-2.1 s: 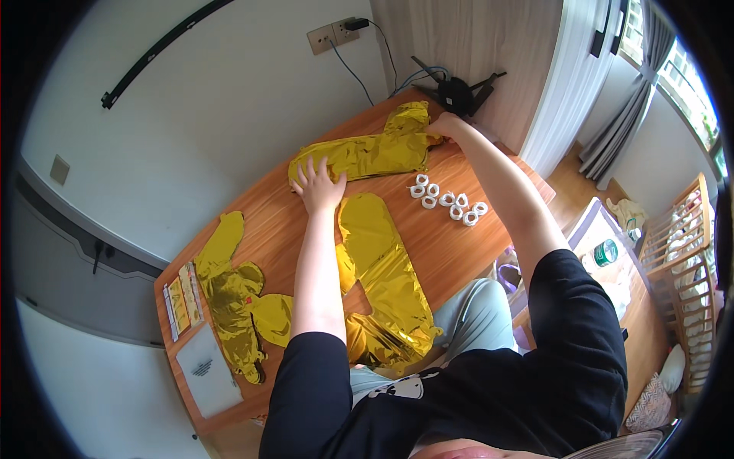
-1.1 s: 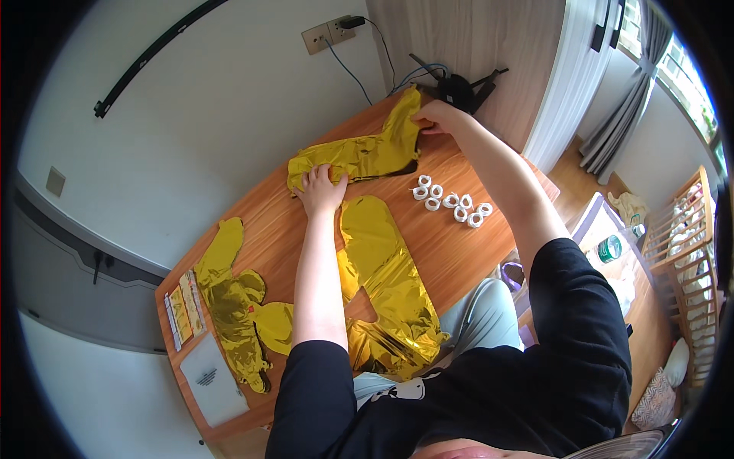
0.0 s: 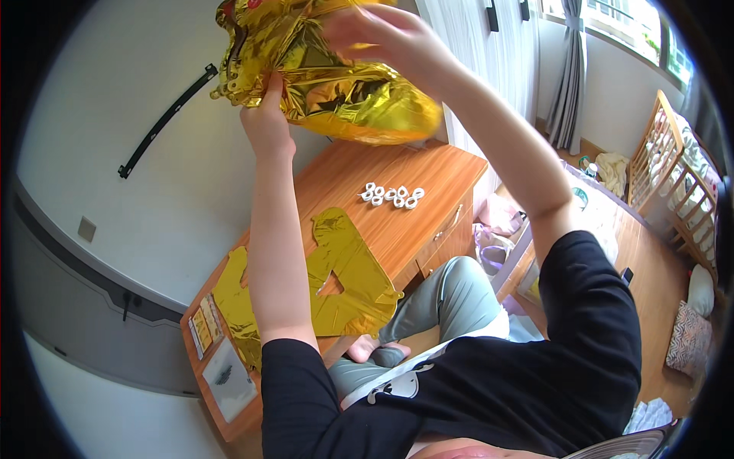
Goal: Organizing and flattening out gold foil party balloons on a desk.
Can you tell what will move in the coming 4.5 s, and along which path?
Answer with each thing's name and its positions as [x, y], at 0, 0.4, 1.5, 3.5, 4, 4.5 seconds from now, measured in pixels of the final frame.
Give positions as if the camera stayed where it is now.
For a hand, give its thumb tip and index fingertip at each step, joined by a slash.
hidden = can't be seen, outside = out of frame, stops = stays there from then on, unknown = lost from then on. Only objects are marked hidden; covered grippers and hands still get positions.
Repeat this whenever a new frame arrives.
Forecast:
stack of gold foil L balloons: [344, 92] [415, 155] [385, 164] [401, 166] stops
gold foil L balloon: hidden hidden hidden [354, 126] [399, 160] [347, 153]
left hand: [279, 72]/[275, 67] [331, 77]/[326, 68] [344, 149]/[346, 155] [370, 141]/[358, 126] [363, 136]/[377, 147] [316, 146]/[297, 133]
right hand: [360, 21]/[339, 29] [480, 163]/[431, 145] [415, 162]/[417, 160] [384, 47]/[382, 51] [449, 141]/[452, 141] [331, 113]/[328, 110]

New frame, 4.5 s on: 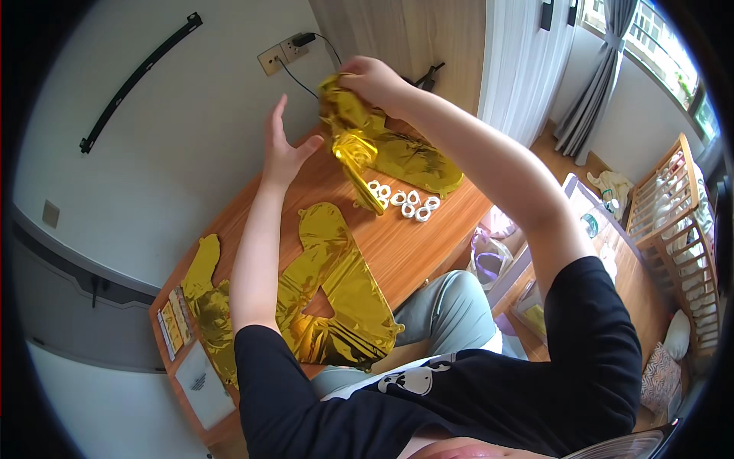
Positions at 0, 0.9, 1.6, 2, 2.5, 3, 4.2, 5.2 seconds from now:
stack of gold foil L balloons: [415, 163] [415, 163] [415, 163] [415, 163] [415, 163] [415, 163] [415, 163] [398, 148]
gold foil L balloon: [353, 138] [359, 184] [380, 165] [399, 153] [397, 146] [393, 151] [385, 101] [397, 147]
left hand: [315, 127]/[290, 105] [315, 243]/[309, 219] [301, 157]/[303, 148] [369, 116]/[365, 104] [357, 147]/[353, 140] [343, 165]/[339, 149] [328, 87]/[330, 77] [354, 161]/[337, 129]
right hand: [339, 83]/[336, 79] [298, 76]/[310, 54] [424, 129]/[423, 125] [446, 147]/[446, 144] [445, 147]/[445, 141] [441, 150]/[445, 143] [456, 135]/[460, 132] [445, 143]/[447, 138]

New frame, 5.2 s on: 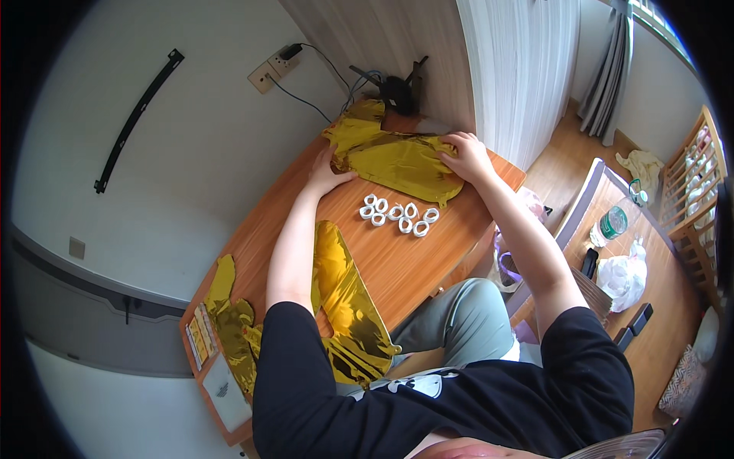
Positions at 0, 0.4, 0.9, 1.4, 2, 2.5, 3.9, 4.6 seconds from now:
stack of gold foil A balloons: [347, 308] [347, 308] [347, 308] [347, 308] [347, 308] [347, 308] [293, 333] [204, 171]
left hand: [354, 175]/[335, 144] [355, 170]/[340, 145] [358, 177]/[343, 152] [357, 171]/[340, 145] [355, 174]/[342, 146] [358, 167]/[350, 153] [285, 385]/[261, 375] [286, 382]/[275, 376]
right hand: [443, 147]/[445, 141] [448, 144]/[450, 142] [451, 143]/[452, 136] [449, 150]/[448, 137] [451, 146]/[450, 140] [450, 146]/[452, 141] [353, 331]/[340, 323] [231, 136]/[228, 129]

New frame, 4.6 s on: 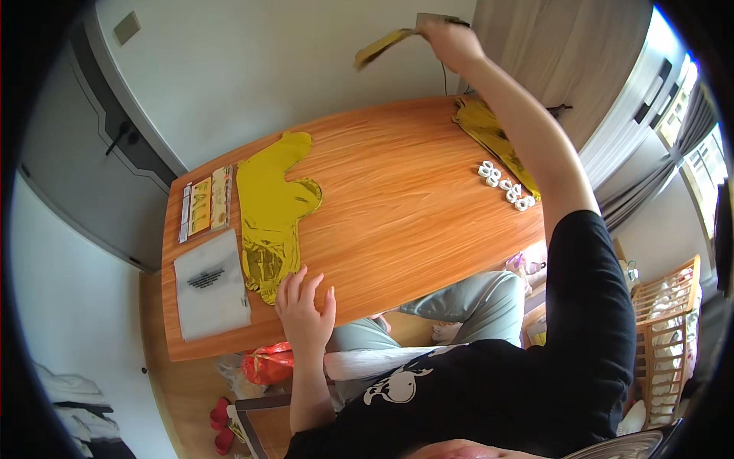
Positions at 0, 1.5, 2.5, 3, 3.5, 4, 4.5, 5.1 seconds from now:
stack of gold foil A balloons: [396, 40] [405, 121] [413, 118] [381, 115] [409, 126] stops
gold foil A balloon: hidden hidden hidden [423, 126] [423, 82] [497, 14] [635, 185] [529, 400]
left hand: [329, 290]/[320, 277] [386, 221]/[376, 194] [409, 157]/[406, 135] [404, 159]/[399, 151] [417, 163]/[402, 150] [420, 162]/[404, 153] [432, 176]/[408, 125] [449, 365]/[454, 353]
right hand: [433, 39]/[430, 33] [414, 155]/[412, 149] [419, 128]/[410, 115] [421, 103]/[423, 98] [457, 14]/[458, 12] outside [613, 226]/[605, 217] [573, 356]/[557, 331]

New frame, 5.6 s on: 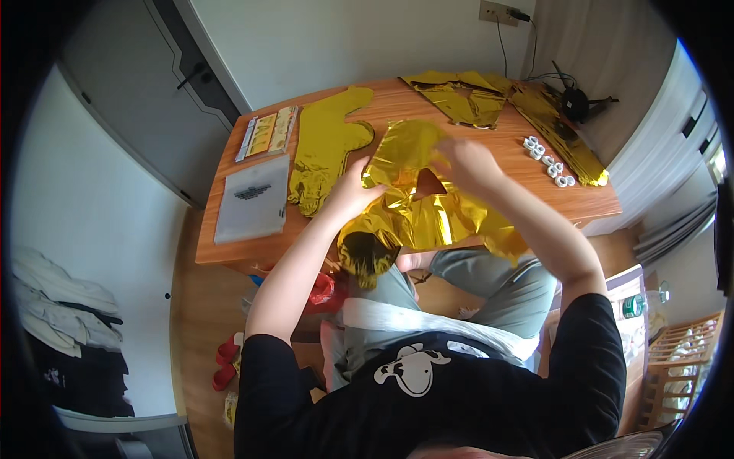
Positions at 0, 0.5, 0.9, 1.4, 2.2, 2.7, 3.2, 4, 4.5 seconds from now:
gold foil A balloon: [419, 201] [431, 171] [398, 164] stops
gold foil F balloon: [325, 143] [325, 143] [325, 143] [326, 143] [324, 124] [408, 61] [460, 161] [421, 171] [466, 100]
left hand: [388, 187]/[372, 158] [347, 181]/[331, 160] [317, 213]/[288, 195] [329, 212]/[297, 193] [323, 209]/[312, 203] [328, 210]/[310, 198] [318, 201]/[303, 191] [357, 223]/[352, 202] [351, 223]/[348, 202]
right hand: [437, 166]/[439, 148] [452, 197]/[458, 173] [413, 185]/[415, 167] [318, 205]/[320, 201] [316, 145]/[329, 126] [438, 82]/[430, 74] [452, 223]/[449, 213] [460, 196]/[459, 196] [492, 134]/[487, 128]

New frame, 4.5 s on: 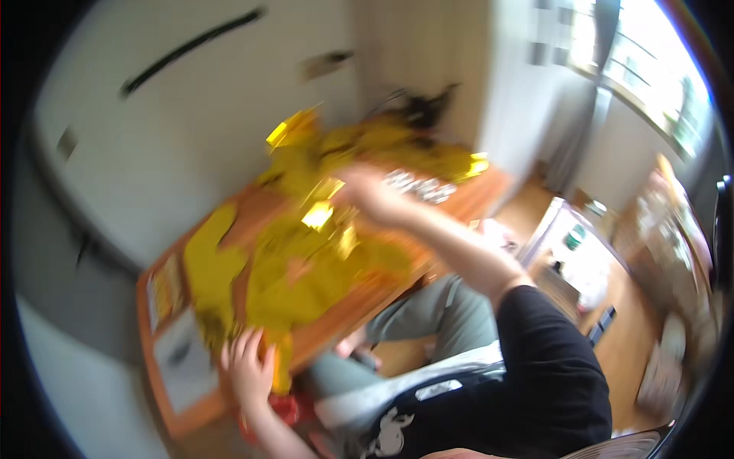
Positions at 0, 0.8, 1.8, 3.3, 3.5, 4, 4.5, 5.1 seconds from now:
gold foil F balloon: [312, 178] [315, 269] [319, 289] [304, 268] stops
left hand: [272, 348]/[260, 331] [269, 349]/[257, 332] [277, 347]/[262, 330] [278, 351]/[261, 329] [278, 349]/[260, 330] [274, 348]/[258, 330] [273, 346]/[259, 330] [260, 329]/[256, 317]
right hand: [346, 202]/[339, 198] [339, 320]/[325, 300] [319, 225]/[317, 218] [299, 295]/[287, 265] [298, 293]/[286, 263] [382, 258]/[377, 251] [389, 266]/[381, 252] [463, 184]/[462, 179]

